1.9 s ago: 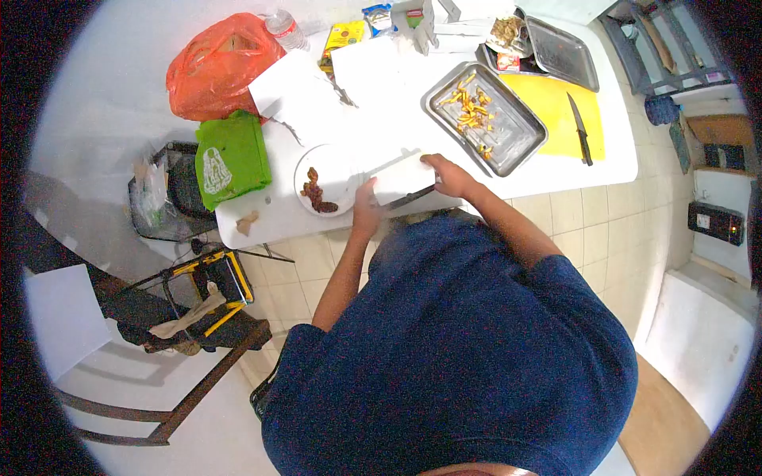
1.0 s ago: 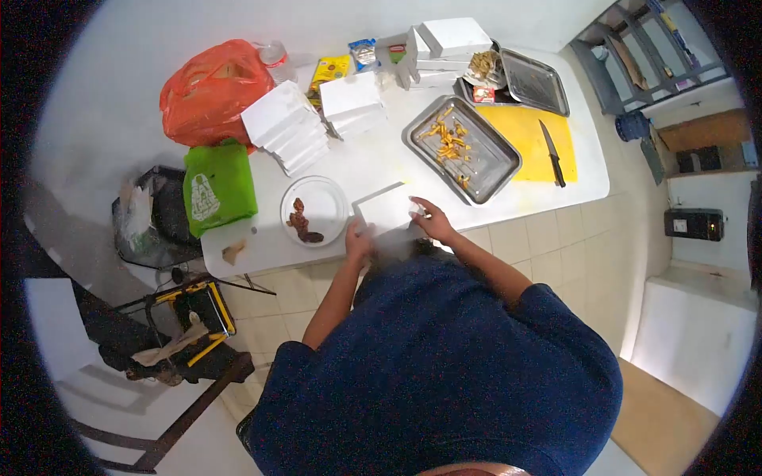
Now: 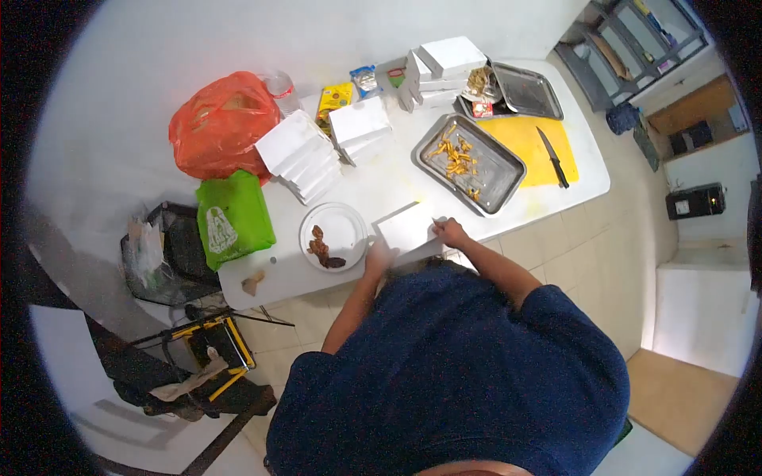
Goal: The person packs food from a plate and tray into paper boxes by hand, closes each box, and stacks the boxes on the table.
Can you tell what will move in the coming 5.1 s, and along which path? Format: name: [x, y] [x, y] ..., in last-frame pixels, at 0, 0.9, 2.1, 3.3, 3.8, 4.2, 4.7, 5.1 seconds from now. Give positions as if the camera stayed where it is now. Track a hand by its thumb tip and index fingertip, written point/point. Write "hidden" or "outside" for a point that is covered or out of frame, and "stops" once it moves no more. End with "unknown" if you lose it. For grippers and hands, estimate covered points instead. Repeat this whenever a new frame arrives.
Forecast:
white paper food box: [407, 230] [409, 230] [464, 47] [455, 66] [409, 198] [358, 204] [330, 192] [316, 182]
left hand: [398, 251]/[385, 241] [394, 251]/[392, 253] [451, 61]/[441, 49] [441, 75]/[424, 68] [374, 207]/[377, 199] [323, 222]/[331, 207] [332, 231]/[293, 208] [323, 215]/[299, 197]
right hand: [432, 230]/[432, 227] [434, 232]/[436, 230] [487, 51]/[490, 51] [482, 73]/[479, 69] [437, 181]/[426, 172] [371, 181]/[355, 161] [328, 152]/[327, 152] [325, 157]/[322, 152]

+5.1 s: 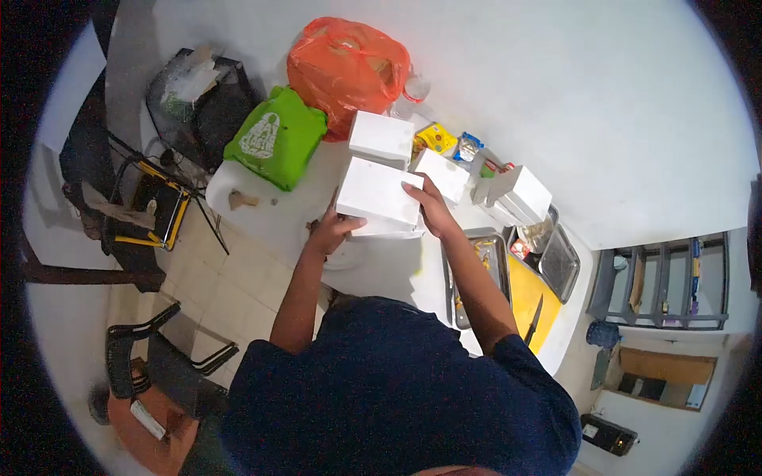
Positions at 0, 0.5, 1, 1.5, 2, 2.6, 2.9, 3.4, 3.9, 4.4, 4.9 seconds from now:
white paper food box: [381, 194] [377, 173] [374, 200] [391, 222] [414, 273] [418, 285] stops
left hand: [363, 224]/[355, 189] [356, 206]/[352, 176] [351, 210]/[351, 166] [369, 227]/[373, 189] [407, 271]/[407, 240] [399, 307]/[422, 266] stops
right hand: [408, 186]/[406, 178] [400, 149]/[394, 148] [399, 121]/[405, 123] [437, 202]/[441, 198] [433, 277]/[438, 270] [430, 285]/[436, 276] [428, 295]/[440, 280] [427, 298]/[432, 296] stops

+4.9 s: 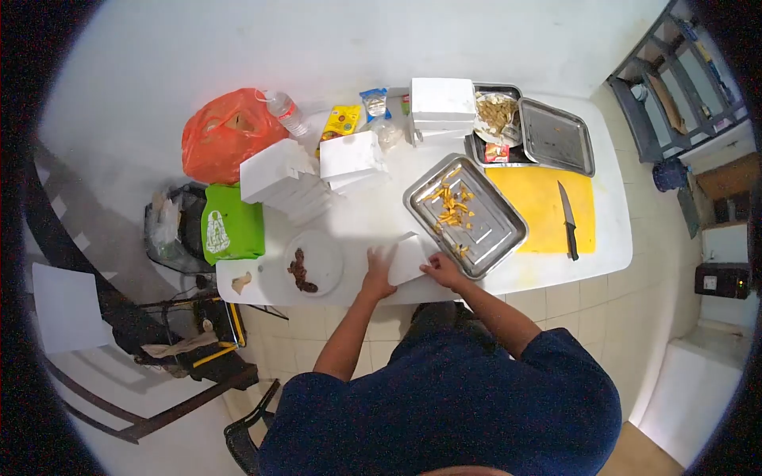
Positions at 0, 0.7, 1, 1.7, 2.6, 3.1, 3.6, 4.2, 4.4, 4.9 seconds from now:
left hand: [397, 290]/[395, 245] [396, 291]/[395, 246] [392, 292]/[391, 246] [385, 293]/[386, 245] [389, 291]/[383, 244] [378, 270]/[385, 258] [357, 230]/[373, 239] [353, 235]/[351, 232] [353, 238]/[347, 230] [383, 279]/[371, 268]
right hand: [421, 266]/[430, 259] [421, 267]/[431, 262] [420, 268]/[429, 264] [419, 266]/[431, 263] [417, 257]/[415, 264] [437, 252]/[429, 258] [422, 262]/[423, 257] [427, 272]/[429, 266] [435, 276]/[435, 269] [435, 271]/[436, 264]

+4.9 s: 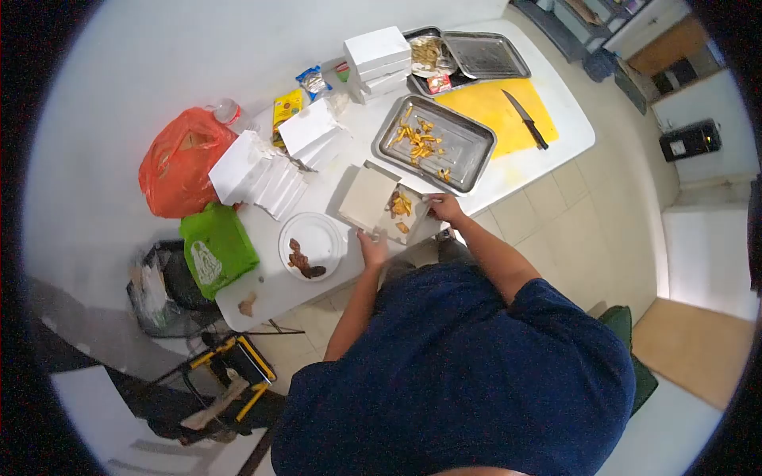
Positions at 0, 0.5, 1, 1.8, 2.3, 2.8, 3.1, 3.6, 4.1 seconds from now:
white paper food box: [393, 208] [391, 210] [387, 212] [389, 214] [391, 211] [395, 207] [395, 209] [384, 210] [377, 214]
left hand: [383, 232]/[366, 228] [390, 235]/[380, 225] [392, 236]/[381, 225] [390, 234]/[384, 225] [385, 234]/[373, 221] [387, 231]/[371, 222] [384, 233]/[372, 222] [376, 235]/[363, 230] [372, 242]/[364, 239]
right hand: [428, 203]/[426, 198] [429, 205]/[426, 200] [423, 208]/[427, 202] [427, 209]/[428, 202] [424, 202]/[429, 202] [426, 202]/[430, 202] [425, 201]/[429, 201] [413, 199]/[418, 196] [406, 207]/[406, 199]

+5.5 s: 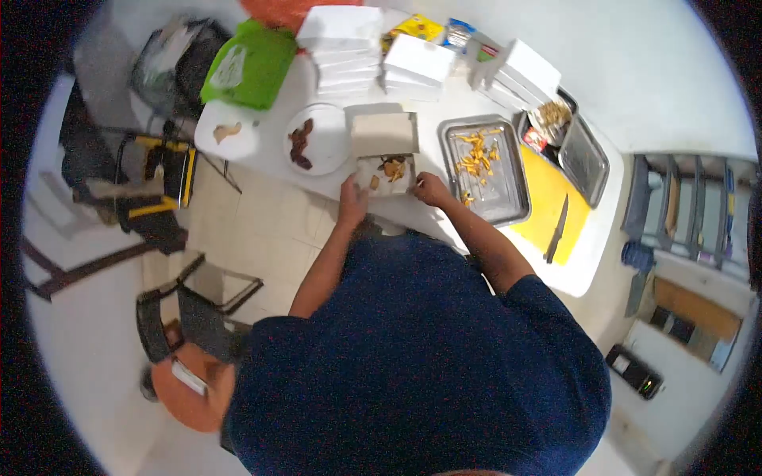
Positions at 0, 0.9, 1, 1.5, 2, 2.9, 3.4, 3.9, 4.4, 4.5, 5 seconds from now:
white paper food box: [385, 167] [399, 157] stops
dark slice of cooked meat: [302, 162] [302, 162] [302, 162] [300, 161] [312, 154] [403, 177] [408, 180] [408, 178] [410, 178] [410, 178] [421, 178]
left hand: [364, 189]/[356, 176] [342, 175]/[339, 175] [342, 178]/[340, 176] [343, 178]/[340, 174] [348, 179]/[346, 175] [373, 186]/[369, 167] [397, 183]/[397, 174] [396, 182]/[395, 175] [394, 179]/[396, 173] [394, 178]/[396, 173] [380, 171]/[382, 167]
right hand: [410, 192]/[418, 185] [336, 165]/[342, 163] [316, 166]/[322, 162] [304, 169]/[311, 157] [320, 158]/[323, 149] [409, 186]/[412, 176] [413, 189]/[417, 177] [407, 188]/[408, 178] [409, 188]/[409, 177] [409, 188]/[410, 177] [416, 186]/[417, 178]

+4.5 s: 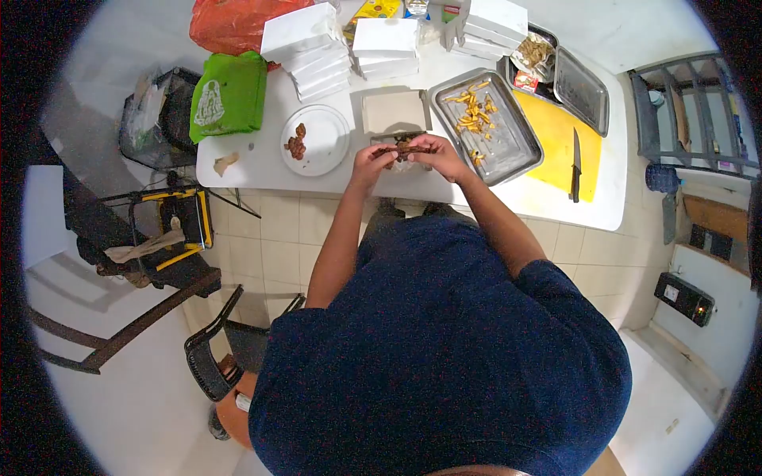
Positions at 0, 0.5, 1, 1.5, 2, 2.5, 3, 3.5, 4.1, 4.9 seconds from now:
white paper food box: [398, 133] [398, 133] [398, 133] [398, 133] [398, 133] [405, 142] [402, 143] [402, 153] [399, 154] [441, 100]
small dark bit of meat: hidden [370, 150] [341, 149] [313, 149] [314, 154] [319, 150] stops
left hand: [395, 154]/[396, 149] [380, 151]/[381, 148] [346, 148]/[347, 145] [316, 148]/[317, 142] [320, 152]/[312, 141] [373, 131]/[364, 117] [368, 131]/[368, 108] [368, 168]/[373, 144] [379, 173]/[378, 157] [429, 112]/[424, 91]
right hand: [412, 160]/[410, 149] [419, 156]/[419, 148] [403, 156]/[404, 150] [396, 160]/[397, 151] [401, 158]/[399, 148] [433, 130]/[442, 122] [430, 124]/[426, 107] [434, 168]/[430, 142] [431, 177]/[426, 157] [481, 117]/[484, 114]

